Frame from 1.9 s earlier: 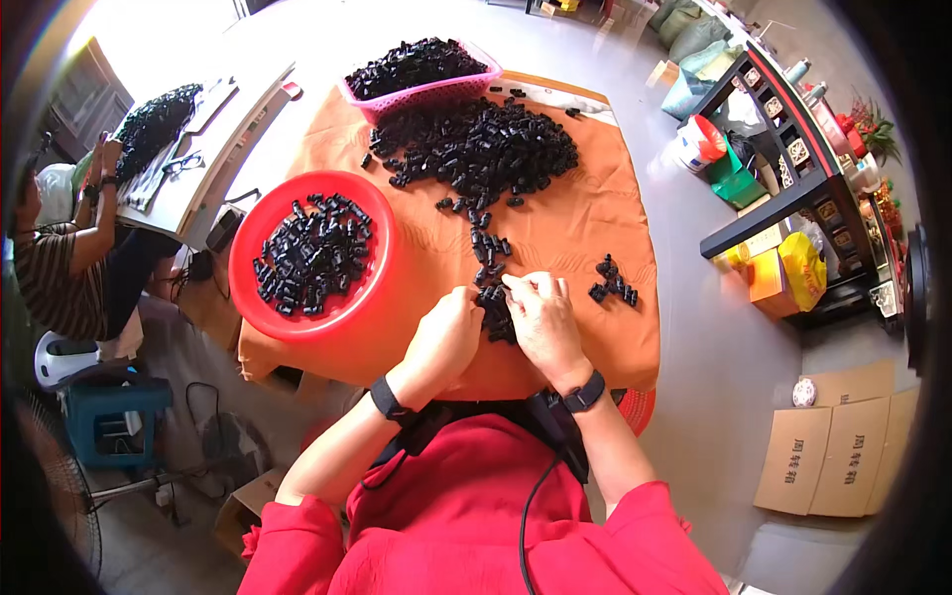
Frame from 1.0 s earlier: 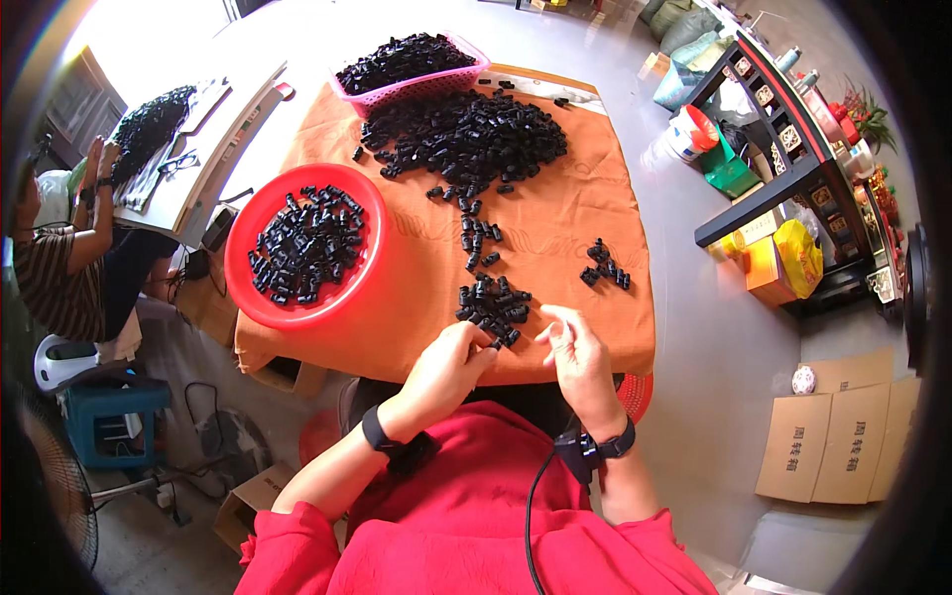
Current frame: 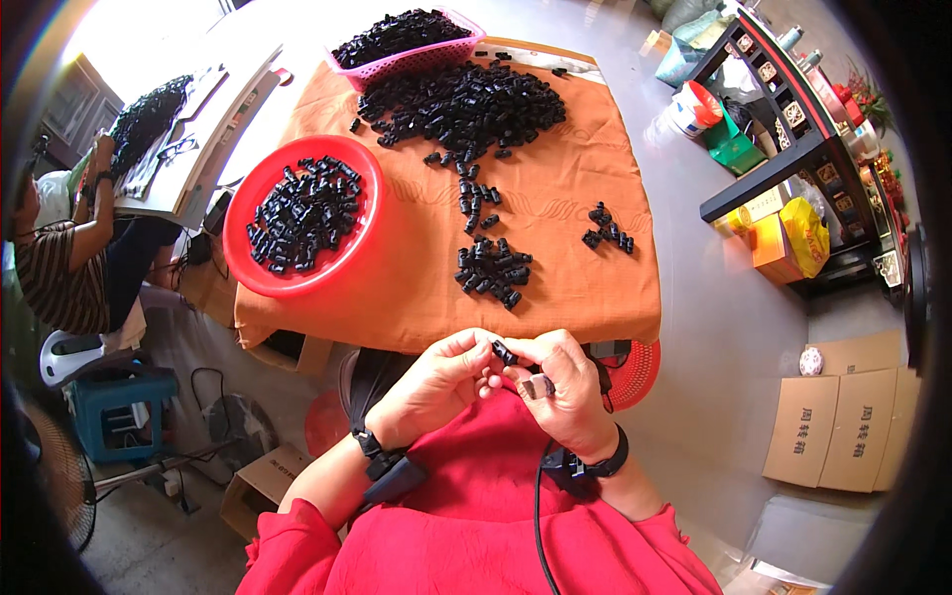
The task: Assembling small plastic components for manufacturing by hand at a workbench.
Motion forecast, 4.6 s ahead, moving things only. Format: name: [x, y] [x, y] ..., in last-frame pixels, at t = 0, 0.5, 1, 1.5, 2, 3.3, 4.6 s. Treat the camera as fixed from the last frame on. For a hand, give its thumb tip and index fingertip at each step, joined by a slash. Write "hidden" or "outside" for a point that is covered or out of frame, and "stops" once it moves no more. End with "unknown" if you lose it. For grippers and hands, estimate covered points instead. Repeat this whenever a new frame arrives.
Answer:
small metal trimming blade: [538, 387] [531, 391] [524, 393] [524, 373] [529, 364] [520, 357] [500, 364]
right hand: [517, 368]/[511, 341] [503, 381]/[498, 342] [505, 380]/[502, 341] [494, 391]/[501, 334] [502, 360]/[507, 348] [527, 349]/[523, 341] [516, 348]/[517, 312]

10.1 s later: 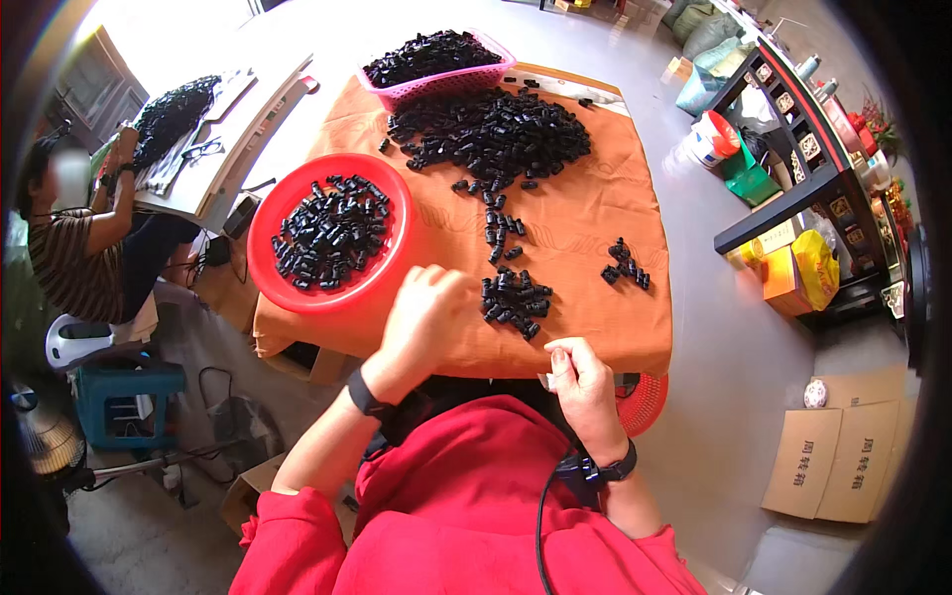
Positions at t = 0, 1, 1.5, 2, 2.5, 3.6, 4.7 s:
small metal trimming blade: [546, 381] [537, 410] [534, 422] [536, 428] [535, 419] [521, 405] [516, 403]
left hand: [464, 301]/[469, 286] [512, 376]/[521, 369] [513, 380]/[525, 386] [511, 379]/[528, 380] [511, 379]/[530, 389] [506, 371]/[525, 385] [505, 373]/[519, 384]
right hand: [556, 353]/[553, 351] [537, 380]/[536, 360] [534, 389]/[530, 369] [519, 411]/[527, 366] [535, 390]/[537, 361] [537, 378]/[538, 355] [533, 381]/[535, 349]

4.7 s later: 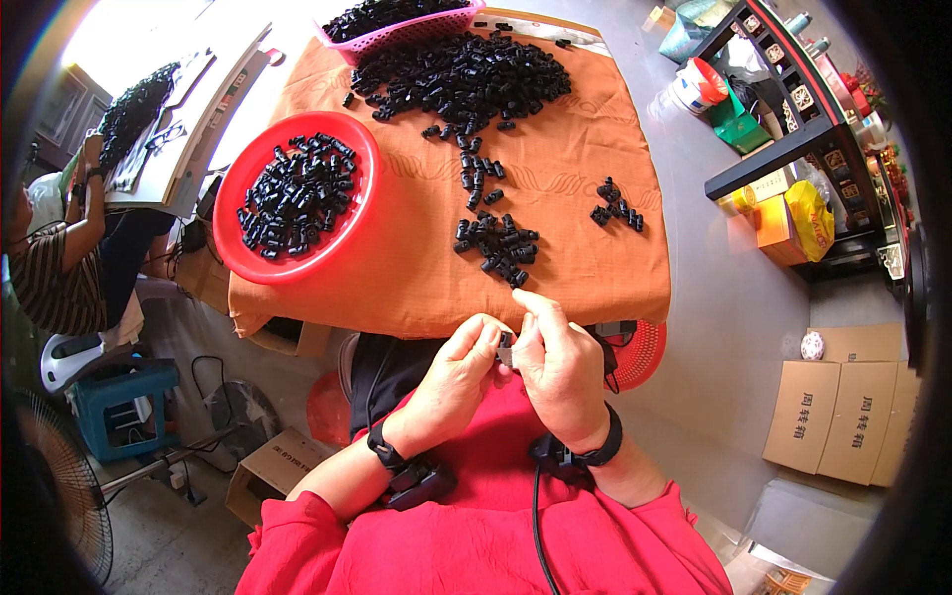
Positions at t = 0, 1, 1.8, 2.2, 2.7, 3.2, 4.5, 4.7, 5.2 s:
small metal trimming blade: [506, 357] [509, 361] [508, 360] [508, 358] [508, 358] [550, 341] [534, 378] [526, 375] [533, 368]
left hand: [491, 325]/[507, 336] [494, 328]/[510, 340] [495, 327]/[511, 343] [498, 326]/[512, 341] [496, 327]/[506, 346] [495, 324]/[512, 341] [497, 319]/[516, 323] [498, 309]/[525, 320] [463, 256]/[448, 243]
right hand: [523, 331]/[522, 296] [526, 330]/[526, 299] [523, 333]/[522, 304] [523, 331]/[523, 302] [520, 333]/[521, 305] [568, 306]/[565, 278] [509, 363]/[512, 317] [499, 359]/[509, 304] [515, 348]/[524, 301]

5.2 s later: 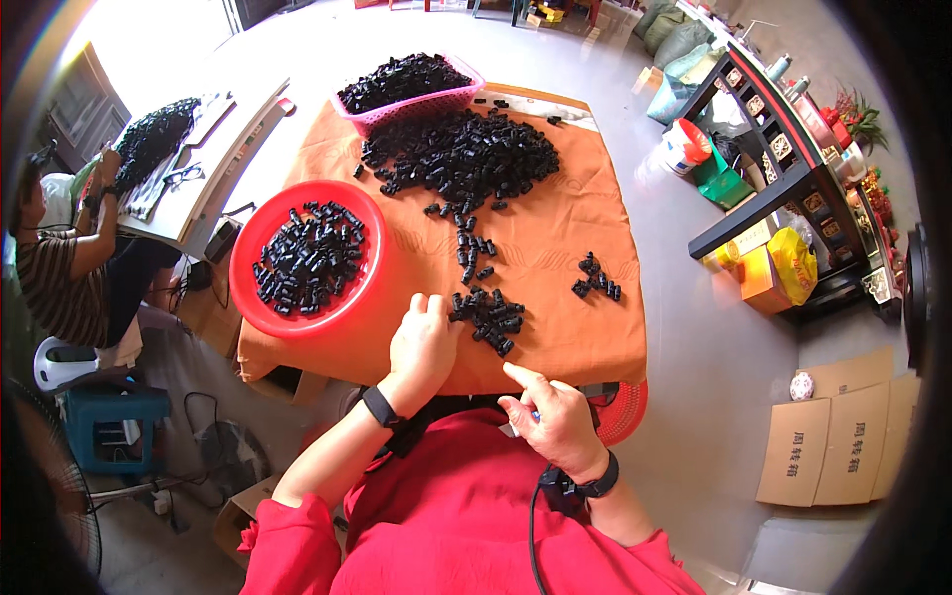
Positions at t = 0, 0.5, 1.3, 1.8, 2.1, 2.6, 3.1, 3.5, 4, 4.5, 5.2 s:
small metal trimming blade: [518, 425] [515, 435] [512, 448] [519, 448] [514, 449] [522, 451] [518, 452] [511, 460] [512, 460] [510, 459] [499, 424]
small black plastic part: hidden [500, 387] [508, 406] [511, 402] [509, 403] [495, 406] [503, 419] [498, 411] [496, 411] [490, 413] [482, 406]
left hand: [457, 325]/[443, 313] [490, 383]/[495, 397] [488, 401]/[500, 404] [492, 398]/[485, 410] [490, 391]/[494, 405] [486, 393]/[497, 402] [490, 406]/[495, 415] [484, 393]/[488, 406] [483, 391]/[495, 410] [479, 394]/[491, 407] [476, 390]/[489, 405]
right hand: [501, 408]/[511, 367] [500, 410]/[510, 368] [510, 419]/[518, 404] [511, 416]/[523, 395] [511, 417]/[520, 399] [522, 410]/[520, 396] [507, 412]/[507, 397] [498, 429]/[501, 390] [497, 432]/[500, 390] [498, 435]/[501, 389] [499, 394]/[499, 367]

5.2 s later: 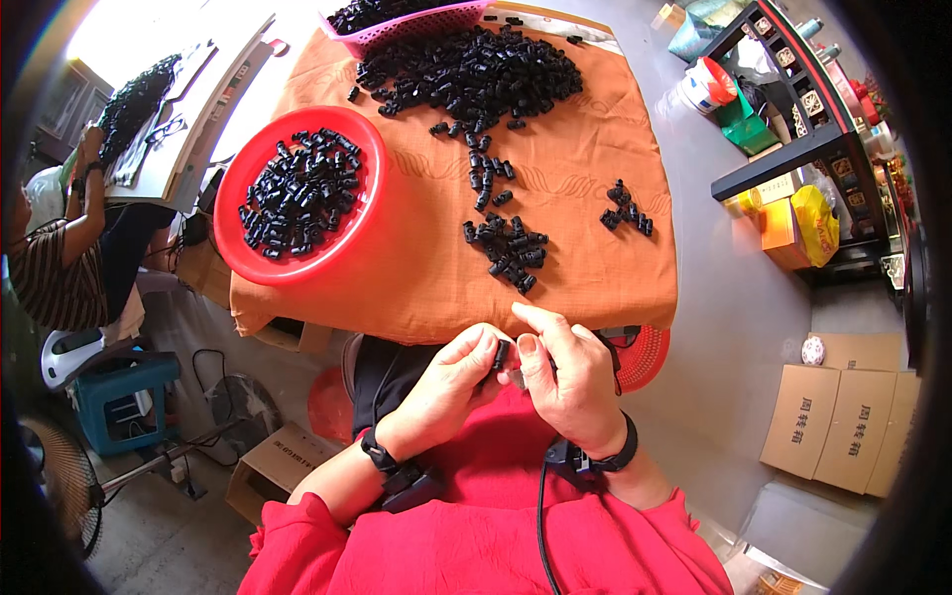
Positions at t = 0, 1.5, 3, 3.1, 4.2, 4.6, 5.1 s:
small metal trimming blade: [519, 378] [512, 350] [511, 356] [511, 356] [533, 357] [511, 376] [524, 368]
small black plastic part: [500, 356] [512, 333] [511, 338] [511, 338] [506, 349] [509, 339] [513, 345]
left hand: [493, 338]/[508, 354] [501, 320]/[519, 339] unknown
right hand: [519, 343]/[520, 311] [529, 320]/[527, 291] [528, 330]/[527, 299] [528, 330]/[528, 299] [550, 317]/[542, 299] [506, 345]/[518, 331] [526, 333]/[527, 331]

